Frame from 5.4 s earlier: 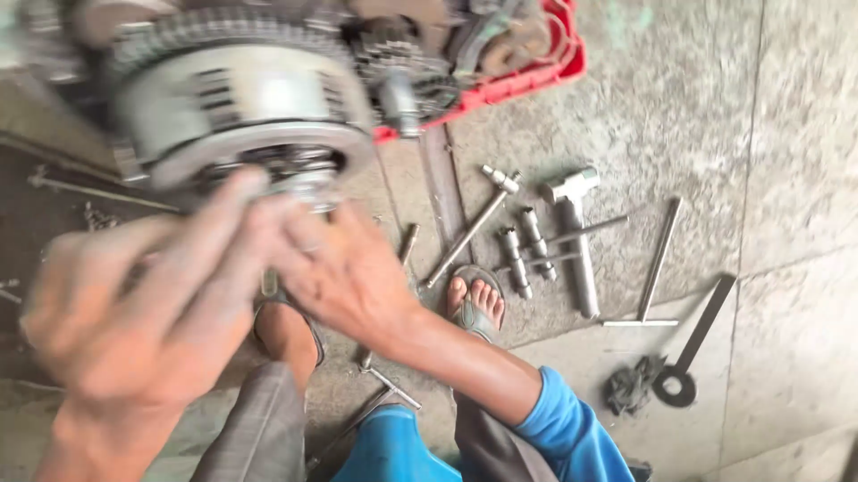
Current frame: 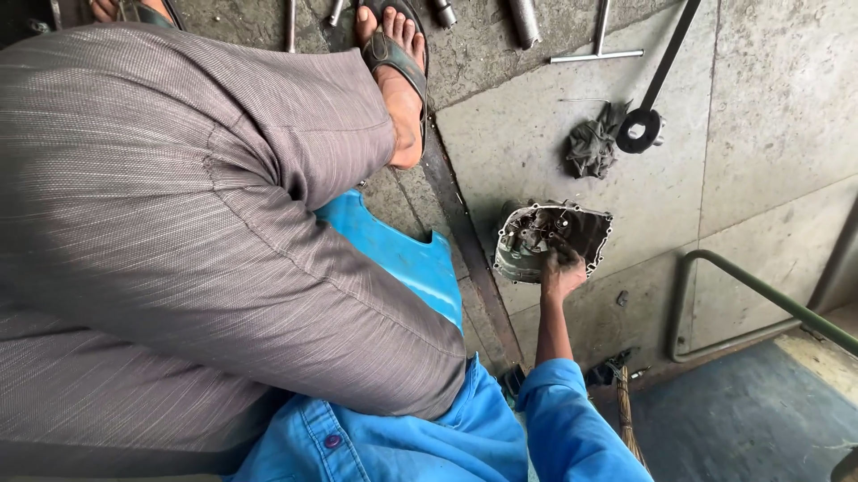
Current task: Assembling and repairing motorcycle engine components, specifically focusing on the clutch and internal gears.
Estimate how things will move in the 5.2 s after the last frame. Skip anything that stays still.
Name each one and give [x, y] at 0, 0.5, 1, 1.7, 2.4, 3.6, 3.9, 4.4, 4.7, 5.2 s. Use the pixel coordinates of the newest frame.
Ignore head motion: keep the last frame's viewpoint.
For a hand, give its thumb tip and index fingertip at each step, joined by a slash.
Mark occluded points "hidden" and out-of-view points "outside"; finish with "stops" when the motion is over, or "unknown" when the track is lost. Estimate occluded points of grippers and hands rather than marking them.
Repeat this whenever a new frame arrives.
square clutch lifter plate: hidden hidden [533, 172] [381, 20] outside outside outside outside outside outside
right hand: [553, 247]/[561, 245] [556, 248]/[562, 242] [510, 173]/[512, 161] outside outside outside outside outside outside outside

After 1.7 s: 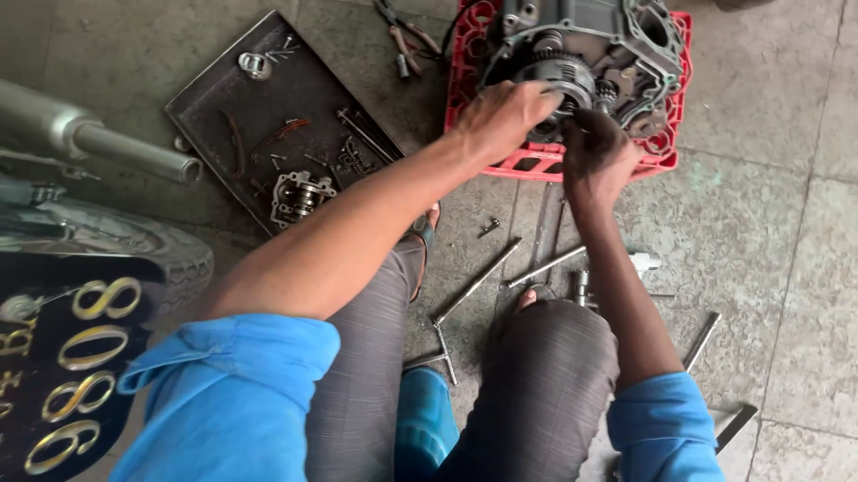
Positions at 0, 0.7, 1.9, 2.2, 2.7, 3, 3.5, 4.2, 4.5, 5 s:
square clutch lifter plate: [595, 282] [564, 139] [546, 159] [543, 146] [542, 144] [538, 145] [535, 163] [530, 182] [529, 190] [529, 190]
left hand: [530, 102]/[553, 97] [536, 115]/[545, 99] [539, 151]/[540, 139] [534, 136]/[532, 130] [533, 139]/[529, 133] [529, 140]/[527, 132] [524, 147]/[522, 144] [514, 224]/[518, 216] [462, 231]/[468, 227] [451, 201]/[453, 188]
right hand: [570, 125]/[575, 117] [582, 126]/[585, 124] [572, 167]/[577, 158] [561, 160]/[564, 156] [562, 155]/[568, 148] [559, 154]/[563, 151] [569, 169]/[568, 156] [565, 199]/[564, 196] [594, 243]/[593, 234] [519, 207]/[523, 183]

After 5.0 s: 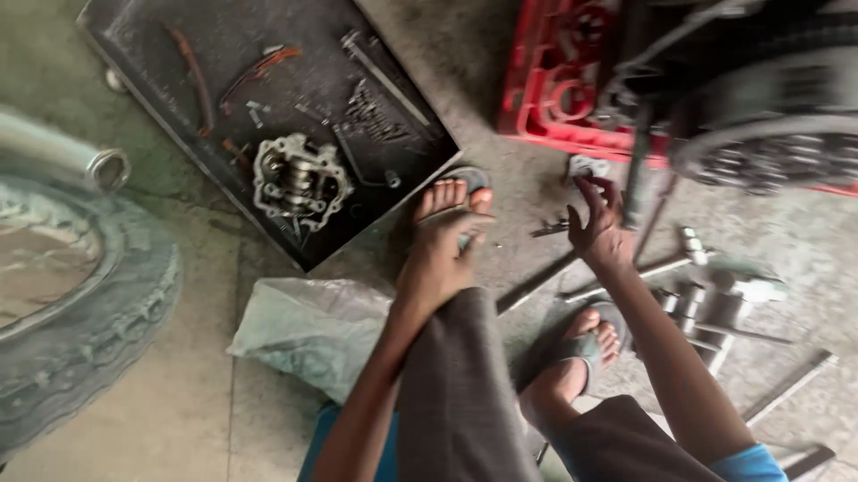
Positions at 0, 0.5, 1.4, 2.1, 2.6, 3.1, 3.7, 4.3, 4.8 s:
square clutch lifter plate: [587, 169] [588, 216] [423, 189] [411, 188] stops
small flat metal bracket: [547, 232] [547, 232] [590, 247] [534, 236] [522, 243] [526, 249] [527, 243] stops
left hand: [482, 235]/[488, 214] [491, 221]/[482, 199] [425, 195]/[395, 185] [519, 232]/[515, 219] [516, 247]/[520, 235] [518, 252]/[531, 241] [518, 251]/[523, 230] [518, 246]/[526, 227] [521, 236]/[524, 230]
right hand: [570, 208]/[584, 175] [566, 224]/[585, 196] [582, 242]/[582, 233] [537, 238]/[538, 239] [523, 247]/[523, 247] [533, 256]/[540, 243] [531, 247]/[537, 239] [539, 253]/[544, 241] [551, 252]/[558, 234]

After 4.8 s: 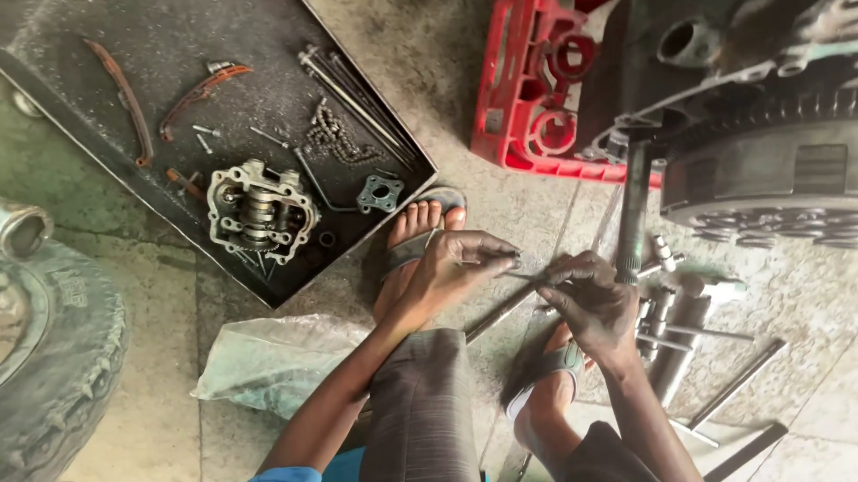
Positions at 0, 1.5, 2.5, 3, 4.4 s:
small flat metal bracket: [520, 272] [517, 245] [523, 257] [529, 274] [514, 269]
left hand: [510, 268]/[513, 260] [511, 255]/[520, 248] [519, 269]/[517, 255] [526, 278]/[523, 266] [513, 273]/[502, 263]
right hand: [545, 292]/[553, 271] [540, 264]/[543, 251] [534, 268]/[535, 262] [544, 282]/[536, 267] [571, 265]/[570, 259]

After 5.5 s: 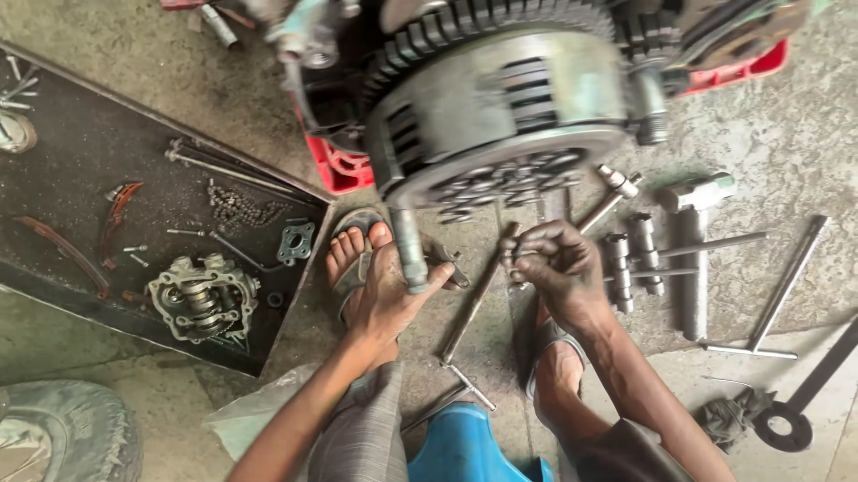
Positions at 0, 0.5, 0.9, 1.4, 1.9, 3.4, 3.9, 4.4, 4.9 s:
small flat metal bracket: [449, 266] hidden hidden hidden [544, 335] [536, 292] hidden hidden hidden
short steel bolt: [511, 254] [575, 290] [766, 396] [660, 371] [575, 352] [551, 294] [567, 172] hidden hidden
right hand: [521, 263]/[526, 239] [589, 299]/[596, 284] [800, 423]/[801, 388] outside/[728, 461] [587, 380]/[601, 368] [554, 307]/[572, 286] [566, 198]/[580, 178] [594, 182]/[608, 196] [584, 170]/[596, 175]

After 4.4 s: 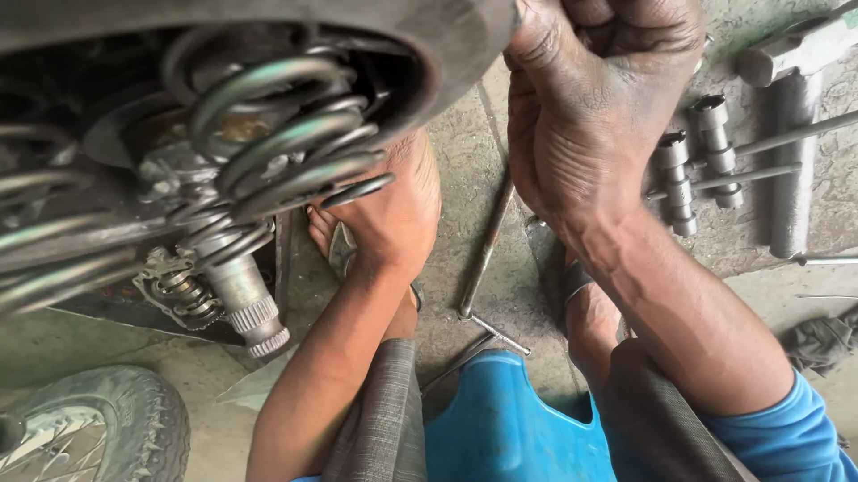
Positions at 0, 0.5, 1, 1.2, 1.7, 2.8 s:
left hand: [405, 152]/[395, 148] [376, 209]/[373, 208] [404, 133]/[406, 132] [394, 133]/[399, 131] [395, 133]/[397, 129] [436, 133]/[426, 122]
right hand: [520, 25]/[561, 45] [509, 7]/[533, 10] [521, 10]/[528, 16] [532, 11]/[530, 27] [531, 27]/[542, 32] [478, 40]/[519, 26]

